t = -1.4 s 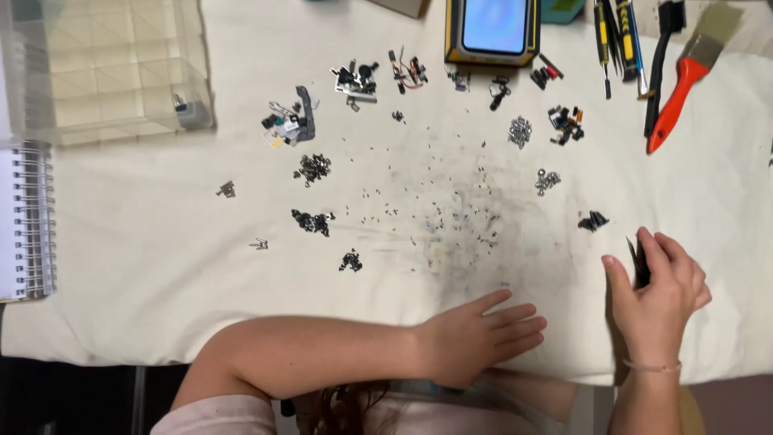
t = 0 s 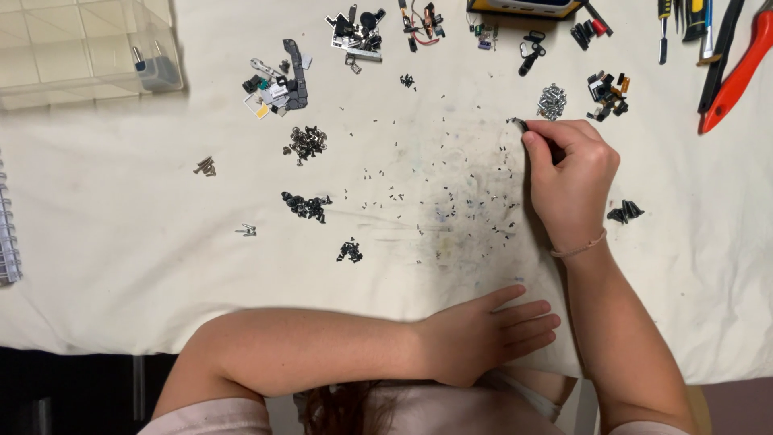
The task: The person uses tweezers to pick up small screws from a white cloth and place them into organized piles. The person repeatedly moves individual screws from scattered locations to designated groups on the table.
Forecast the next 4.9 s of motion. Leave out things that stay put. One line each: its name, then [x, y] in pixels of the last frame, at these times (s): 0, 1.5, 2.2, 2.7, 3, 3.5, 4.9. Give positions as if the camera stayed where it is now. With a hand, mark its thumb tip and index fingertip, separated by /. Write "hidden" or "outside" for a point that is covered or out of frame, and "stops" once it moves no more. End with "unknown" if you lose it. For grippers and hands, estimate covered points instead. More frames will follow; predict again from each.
black curved tweezers: [543, 141] [539, 144] [539, 143] [464, 99] [438, 100] [491, 198] [443, 96]
tiny black screw: [508, 121] [508, 121] [506, 117] [432, 82] hidden hidden hidden
left hand: [495, 369]/[551, 339] [497, 364]/[550, 339] [498, 365]/[552, 339] [493, 364]/[549, 340] [498, 365]/[550, 340] [500, 365]/[549, 338] [509, 354]/[550, 338]
right hand: [533, 131]/[527, 125] [529, 134]/[527, 124] [526, 127]/[523, 120] [450, 89]/[446, 82] [425, 91]/[419, 86] [473, 192]/[470, 181] [429, 87]/[422, 82]

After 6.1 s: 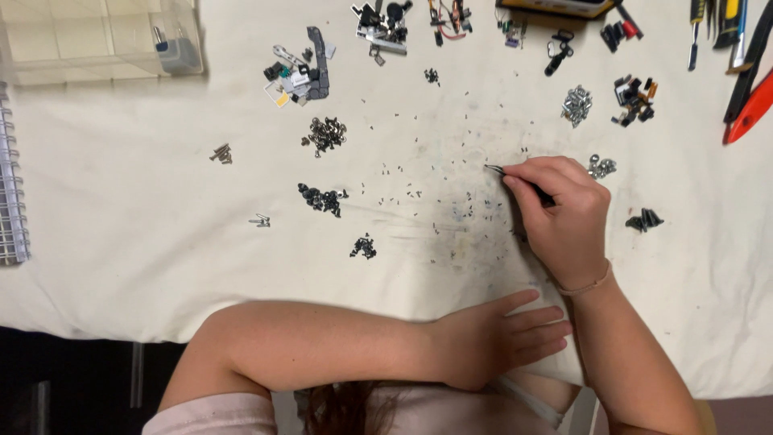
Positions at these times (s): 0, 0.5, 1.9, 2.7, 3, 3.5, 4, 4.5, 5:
black curved tweezers: [530, 187] [467, 92] [571, 175] [566, 166] [471, 96] [575, 152] [569, 173] stops
tiny black screw: hidden hidden [526, 147] [523, 138] [436, 80] hidden hidden hidden hidden
right hand: [512, 173]/[509, 172] [450, 83]/[445, 83] [558, 159]/[553, 154] [551, 149]/[547, 146] [454, 85]/[447, 82] [562, 139]/[559, 130] [549, 158]/[548, 153] [548, 168]/[544, 164] [551, 166]/[546, 165]

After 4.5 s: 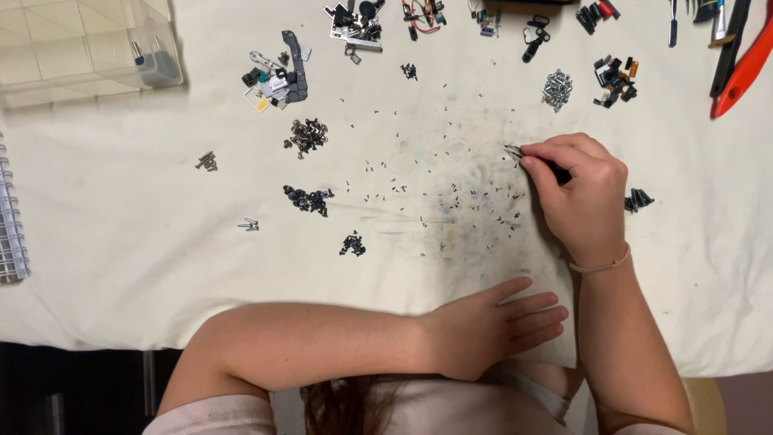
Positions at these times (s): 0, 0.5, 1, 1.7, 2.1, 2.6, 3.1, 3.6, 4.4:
black curved tweezers: [548, 166] [550, 163] [442, 85] [446, 139] [427, 184] [431, 186] [445, 82] [540, 110] [547, 181]
tiny black screw: [506, 147] [508, 148] [408, 76] hidden hidden hidden hidden hidden hidden
tiny black screw: hidden hidden hidden hidden [387, 186] [388, 188] [408, 75] hidden hidden
left hand: [503, 358]/[559, 331] [503, 359]/[558, 332] [507, 358]/[557, 333] [512, 350]/[557, 329] [515, 344]/[546, 335] [513, 348]/[551, 333] [512, 348]/[554, 327] [510, 355]/[557, 330] [502, 355]/[561, 330]
right hand: [528, 154]/[525, 151] [531, 152]/[526, 151] [424, 76]/[416, 75] [426, 137]/[417, 129] [405, 182]/[398, 177] [410, 183]/[402, 184] [430, 74]/[421, 75] [550, 111]/[545, 95] [531, 171]/[524, 164]

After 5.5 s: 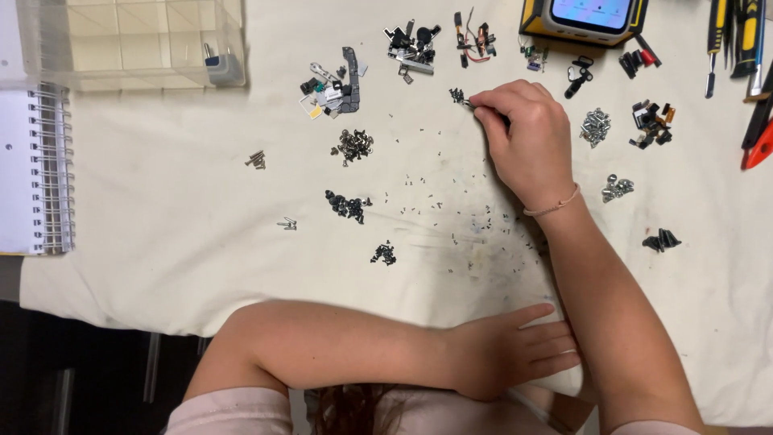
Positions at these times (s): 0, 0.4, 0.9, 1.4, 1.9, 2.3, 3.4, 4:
black curved tweezers: [495, 115] [588, 185] [588, 223] [585, 223] [585, 224] [585, 221] [581, 212] [486, 118]
right hand: [480, 108]/[472, 103] [572, 172]/[569, 161] [577, 208]/[575, 197] [573, 207]/[570, 198] [575, 206]/[569, 199] [575, 206]/[572, 197] [569, 194]/[564, 188] [473, 106]/[469, 97]

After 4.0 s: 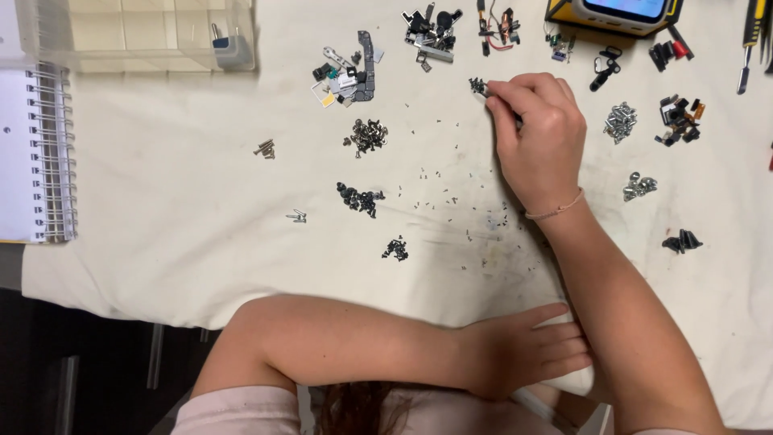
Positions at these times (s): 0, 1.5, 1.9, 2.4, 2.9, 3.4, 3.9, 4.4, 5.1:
black curved tweezers: [507, 109] [555, 225] [554, 224] [554, 225] [551, 224] [565, 192] [526, 95] [574, 217] [562, 236]
tiny black screw: hidden [506, 204] [506, 204] [506, 204] [507, 205] [513, 173] [482, 85] hidden hidden
right hand: [494, 96]/[490, 86] [530, 213]/[530, 211] [531, 212]/[529, 211] [529, 213]/[528, 210] [528, 214]/[526, 211] [536, 182]/[536, 177] [502, 89]/[499, 88] [545, 209]/[548, 196] [542, 222]/[541, 216]

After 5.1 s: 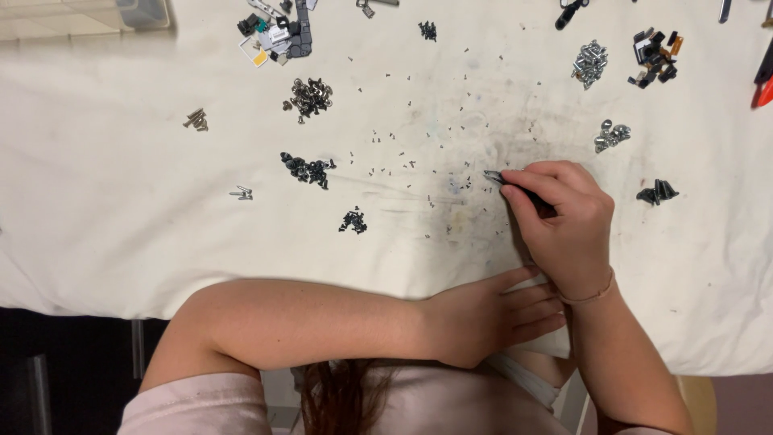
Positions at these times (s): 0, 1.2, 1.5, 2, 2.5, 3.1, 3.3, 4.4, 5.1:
black curved tweezers: [528, 196] [484, 67] [512, 192] [516, 194] [518, 195] [471, 48] [484, 52] [517, 198] [477, 59]
tiny black screw: hidden hidden [467, 177] [467, 177] [468, 178] [429, 37] hidden hidden hidden
tiny black screw: hidden hidden hidden hidden hidden hidden hidden [471, 182] [428, 44]
right hand: [508, 183]/[505, 176] [463, 59]/[456, 45] [487, 181]/[483, 175] [491, 182]/[487, 179] [493, 182]/[490, 179] [450, 45]/[442, 36] [461, 47]/[457, 33] [494, 186]/[490, 183] [454, 52]/[447, 46]

